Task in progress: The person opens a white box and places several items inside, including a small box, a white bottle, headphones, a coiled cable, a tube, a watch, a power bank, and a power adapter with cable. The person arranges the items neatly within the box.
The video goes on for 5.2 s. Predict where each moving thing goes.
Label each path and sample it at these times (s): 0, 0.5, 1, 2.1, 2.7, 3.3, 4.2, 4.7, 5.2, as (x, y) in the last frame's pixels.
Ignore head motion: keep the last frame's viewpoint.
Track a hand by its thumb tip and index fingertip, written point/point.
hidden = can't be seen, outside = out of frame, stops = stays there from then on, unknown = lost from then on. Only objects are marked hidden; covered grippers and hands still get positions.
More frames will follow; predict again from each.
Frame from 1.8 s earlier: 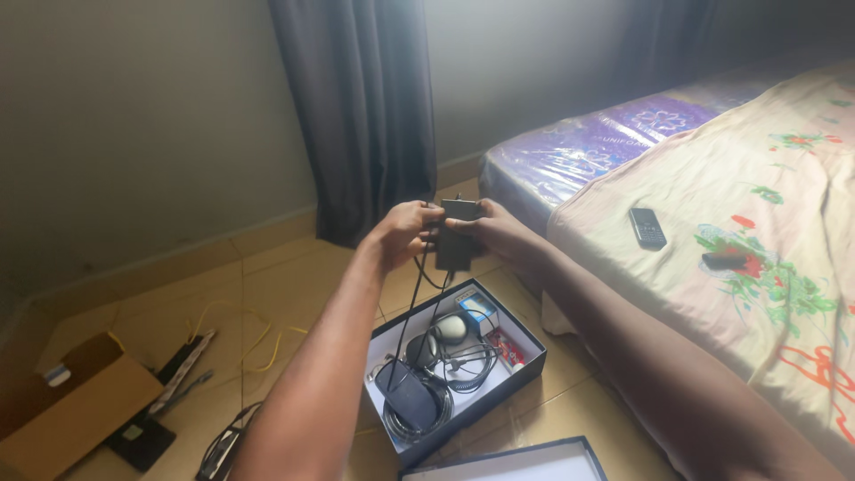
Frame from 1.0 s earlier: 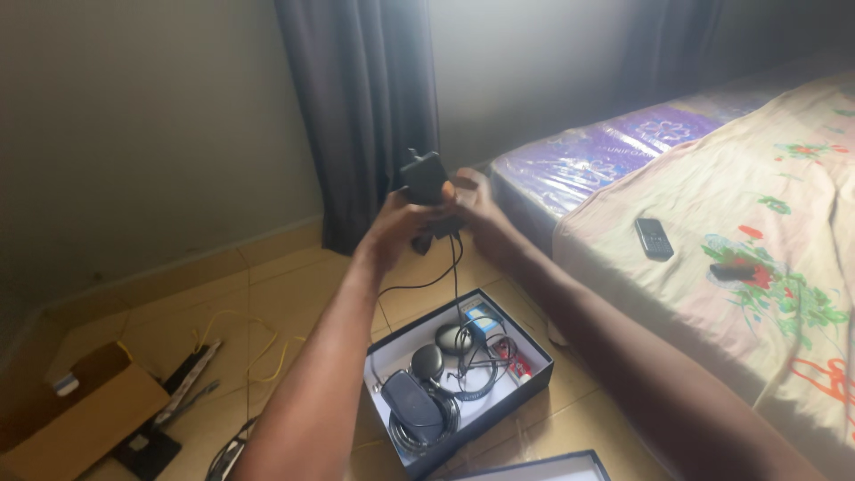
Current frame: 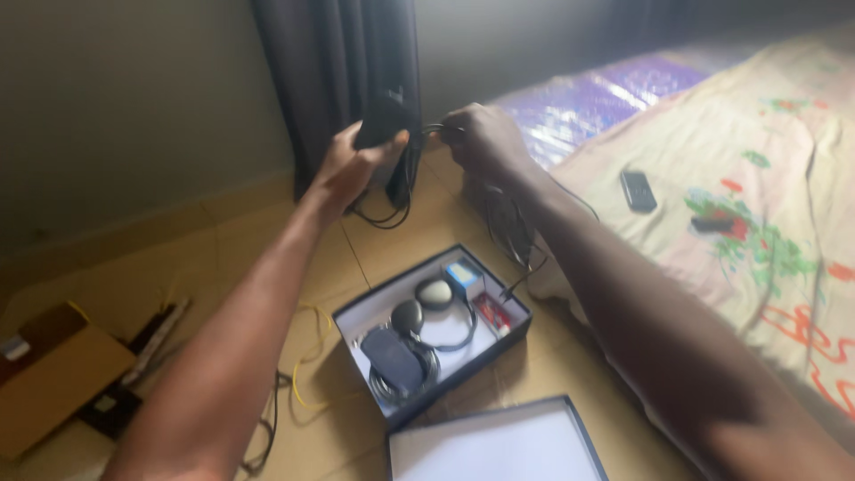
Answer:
black power adapter with cable: (383, 123) (344, 196) (315, 284) (60, 196) outside (226, 204) (232, 247) (314, 327) (221, 254)
left hand: (402, 147)/(393, 139) (363, 218)/(353, 210) (341, 311)/(312, 286) (46, 193)/(73, 182) outside (249, 221)/(227, 212) (235, 252)/(244, 247) (324, 353)/(337, 300) (228, 281)/(225, 271)
right hand: (443, 133)/(438, 129) (389, 189)/(394, 194) (336, 188)/(336, 178) (383, 305)/(376, 289) (440, 232)/(434, 245) (318, 255)/(317, 254) (314, 230)/(321, 227) (272, 146)/(272, 150) (330, 236)/(331, 238)

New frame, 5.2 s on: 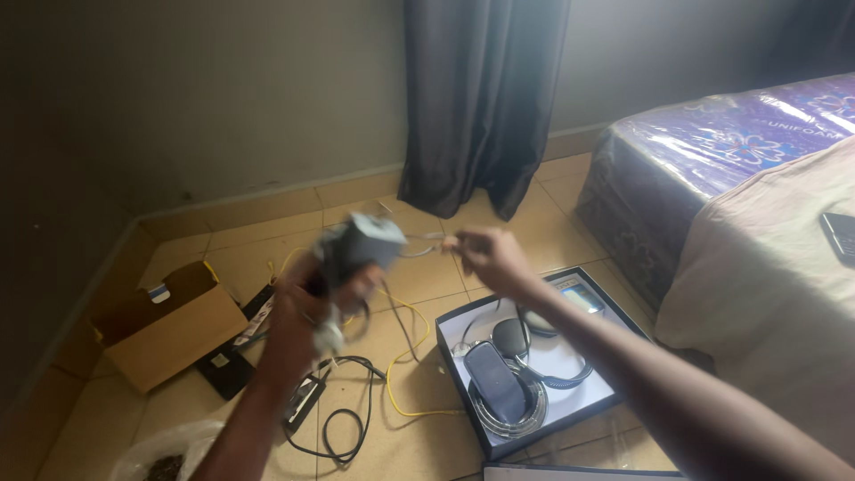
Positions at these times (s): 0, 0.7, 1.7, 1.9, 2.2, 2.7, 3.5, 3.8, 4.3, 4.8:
black power adapter with cable: (355, 251) (290, 171) (424, 347) (397, 299) (382, 293) (399, 320) (507, 320) (608, 287) (619, 348) (619, 373)
left hand: (371, 283)/(365, 270) (298, 166)/(308, 163) (424, 378)/(425, 355) (405, 316)/(407, 306) (396, 293)/(389, 304) (400, 339)/(384, 313) (519, 401)/(484, 314) (534, 381)/(539, 370) (595, 393)/(589, 373) (558, 397)/(570, 395)
right hand: (451, 246)/(450, 247) (376, 322)/(378, 295) (435, 275)/(432, 272) (420, 309)/(413, 312) (409, 329)/(394, 332) (442, 321)/(435, 333) (486, 305)/(504, 280) (596, 275)/(620, 250) (600, 342)/(617, 305) (597, 345)/(599, 329)

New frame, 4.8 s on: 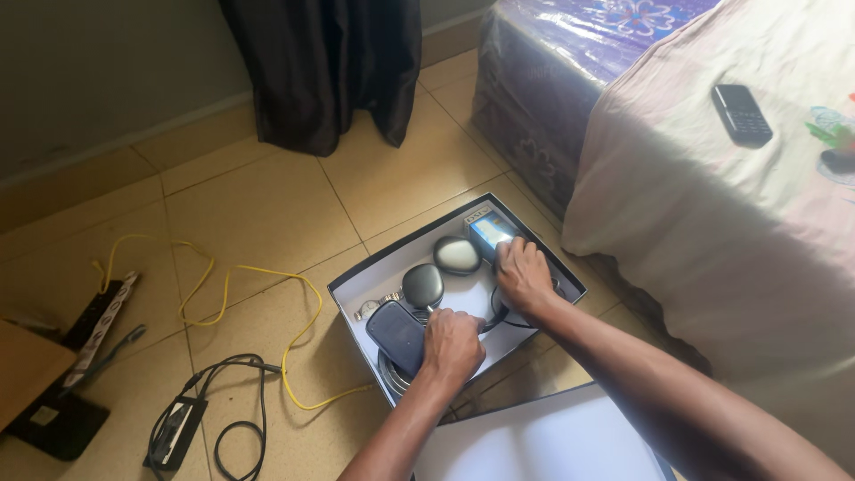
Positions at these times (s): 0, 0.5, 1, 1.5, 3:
left hand: (470, 334)/(483, 328) (471, 335)/(484, 324) (474, 336)/(482, 332) (475, 335)/(480, 330) (517, 311)/(514, 290)
right hand: (505, 268)/(506, 250) (506, 293)/(509, 251) (512, 267)/(515, 255) (493, 285)/(523, 252) (533, 301)/(543, 286)

